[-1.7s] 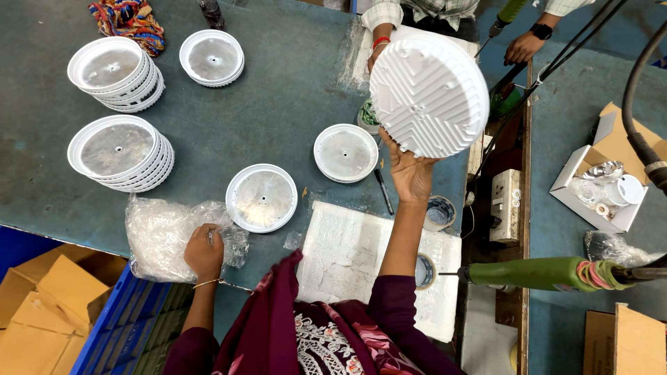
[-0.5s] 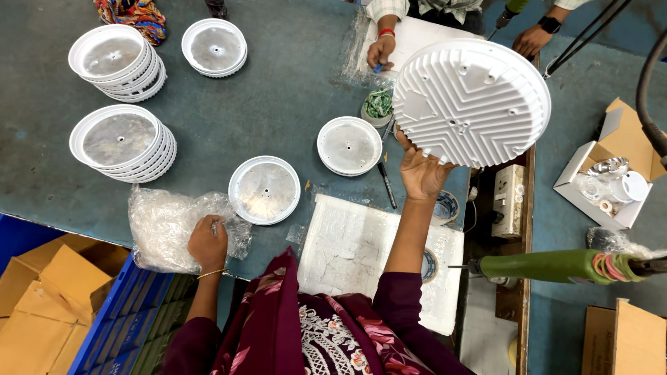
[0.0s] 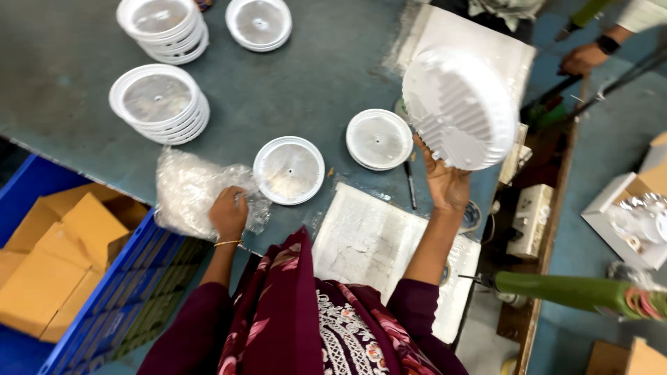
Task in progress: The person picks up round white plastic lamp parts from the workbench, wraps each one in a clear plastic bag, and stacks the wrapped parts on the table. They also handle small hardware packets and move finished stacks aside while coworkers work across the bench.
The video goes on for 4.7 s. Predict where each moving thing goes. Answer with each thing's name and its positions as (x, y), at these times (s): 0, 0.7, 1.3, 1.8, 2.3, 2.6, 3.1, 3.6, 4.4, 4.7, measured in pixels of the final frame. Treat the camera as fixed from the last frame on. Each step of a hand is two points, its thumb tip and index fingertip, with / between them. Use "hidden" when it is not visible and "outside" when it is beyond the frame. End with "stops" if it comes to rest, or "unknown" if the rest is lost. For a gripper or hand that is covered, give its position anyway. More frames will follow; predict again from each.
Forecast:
round white ribbed lamp part: (459, 107) (287, 167) (278, 170) (278, 170) (278, 170) hidden hidden hidden hidden hidden
short stack of round white lamp parts: (379, 140) (379, 140) (378, 139) (375, 147) (303, 167) (301, 170) (303, 171) (305, 171) (291, 170) (283, 165)
left hand: (242, 194)/(242, 190) (210, 196)/(211, 196) (215, 191)/(214, 191) (217, 190)/(217, 190) (220, 189)/(220, 189) (223, 189)/(224, 190) (226, 193)/(227, 193) stops
right hand: (460, 160)/(454, 130) (297, 198)/(309, 187) (388, 156)/(399, 160) (388, 168)/(391, 163) (330, 191)/(336, 173) (329, 192)/(337, 178) (335, 190)/(337, 189) (336, 191)/(337, 192) (334, 181)/(341, 189) (331, 178)/(336, 186)

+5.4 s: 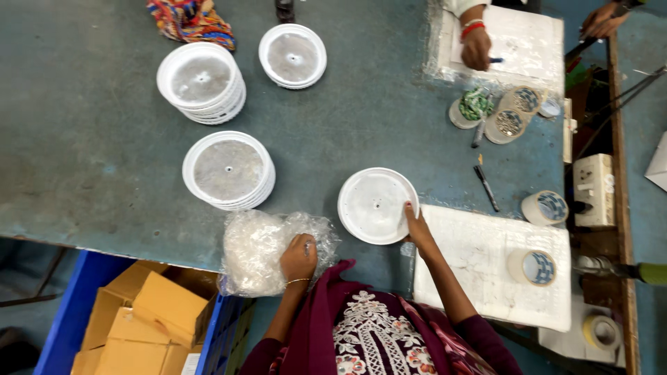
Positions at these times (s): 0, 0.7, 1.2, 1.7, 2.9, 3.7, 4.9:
short stack of round white lamp parts: (378, 205) (301, 142) stops
large bundle of clear plastic bags: (271, 252) (269, 248) (342, 229) (416, 209) (462, 227) (466, 199) (471, 188)
right hand: (408, 202)/(408, 203) (312, 178)/(315, 181) (424, 255)/(435, 251) (422, 250)/(431, 237) (461, 242)/(468, 220) (460, 222)/(459, 212) (498, 271)/(512, 257)

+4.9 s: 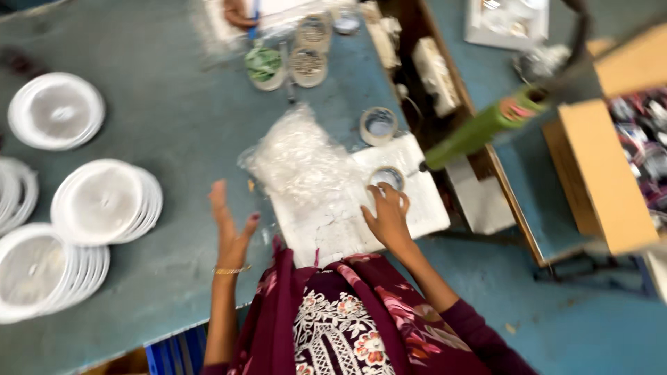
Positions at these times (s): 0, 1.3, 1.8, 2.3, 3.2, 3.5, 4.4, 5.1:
left hand: (260, 216)/(223, 183) (228, 239)/(194, 222) (244, 224)/(231, 212) (239, 233)/(231, 223) (204, 256)/(182, 239) (219, 244)/(206, 231) (204, 245)/(199, 244) (207, 249)/(196, 239)
right hand: (364, 208)/(370, 188) (503, 47)/(532, 19) unknown

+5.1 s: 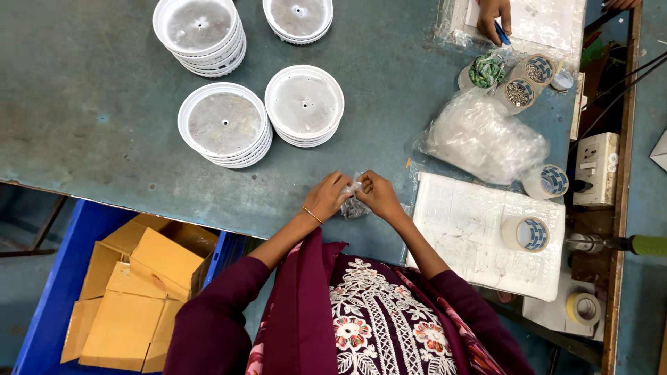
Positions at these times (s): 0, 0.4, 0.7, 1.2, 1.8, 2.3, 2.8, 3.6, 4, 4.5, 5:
large bundle of clear plastic bags: (485, 138) (485, 138) (484, 131) (429, 115) (165, 268) (131, 340) stops
clear plastic bag of hardware packets: (354, 202) (352, 201) (355, 197) (350, 194) (349, 195) (347, 196) (355, 175) (353, 192) (346, 204) stops
left hand: (349, 196)/(348, 183) (349, 194)/(348, 181) (355, 190)/(348, 181) (351, 192)/(343, 181) (348, 192)/(342, 180) (347, 185)/(340, 173) (351, 182)/(345, 170) (349, 180)/(343, 168) (344, 191)/(342, 190) (345, 206)/(339, 196) (339, 201)/(337, 197)
right hand: (355, 193)/(360, 183) (359, 189)/(363, 179) (503, 128)/(561, 131) (464, 124)/(475, 117) (162, 278)/(147, 248) (321, 170)/(319, 159) (350, 174)/(353, 157) (350, 165)/(355, 163) (349, 182)/(357, 181) (351, 192)/(358, 193) (364, 190)/(360, 188)

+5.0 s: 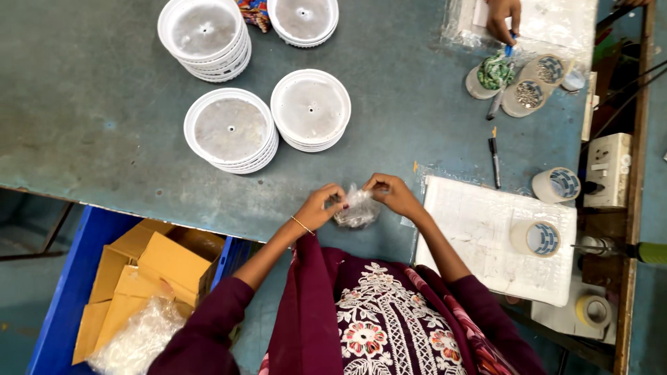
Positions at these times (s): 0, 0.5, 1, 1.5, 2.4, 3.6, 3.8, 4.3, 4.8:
clear plastic bag of hardware packets: (356, 208) (341, 179) (363, 184) (358, 189) (338, 195) (332, 200) (336, 200) (336, 202) (307, 218)
small clear packet of dark screws: hidden hidden hidden hidden hidden (426, 199) (436, 165) (386, 166) (386, 166)
left hand: (345, 206)/(342, 202) (366, 173)/(359, 175) (337, 165)/(328, 163) (352, 200)/(350, 195) (334, 215)/(334, 216) (337, 211)/(336, 211) (331, 212)/(331, 213) (326, 218)/(326, 220) (336, 240)/(301, 182)
right hand: (370, 195)/(366, 192) (365, 201)/(371, 187) (406, 167)/(405, 161) (389, 184)/(384, 175) (366, 223)/(353, 213) (458, 200)/(460, 193) (464, 168)/(465, 162) (410, 171)/(416, 158) (362, 219)/(361, 215)

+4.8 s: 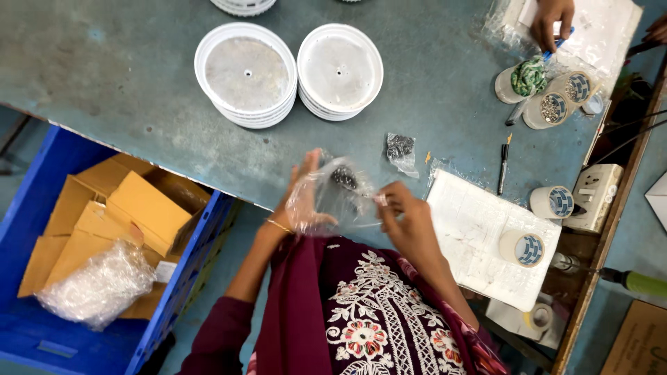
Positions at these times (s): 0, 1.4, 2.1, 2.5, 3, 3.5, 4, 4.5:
clear plastic bag of hardware packets: (333, 195) (567, 173) (549, 164) (549, 167) (559, 157) stops
small clear packet of dark screws: (401, 152) (401, 152) (401, 152) (401, 152) (396, 155) (337, 163) (333, 161) (333, 169)
left hand: (341, 219)/(316, 151) (447, 367)/(587, 278) (363, 248)/(373, 205) (339, 268)/(349, 229) outside (344, 190)/(340, 164) (328, 168)/(331, 162) (328, 173)/(333, 171)
right hand: (378, 204)/(378, 200) (629, 146)/(628, 154) (577, 176)/(575, 175) (552, 165)/(563, 160) (394, 168)/(398, 162) (355, 166)/(351, 167) (351, 166)/(341, 167) (345, 173)/(339, 172)

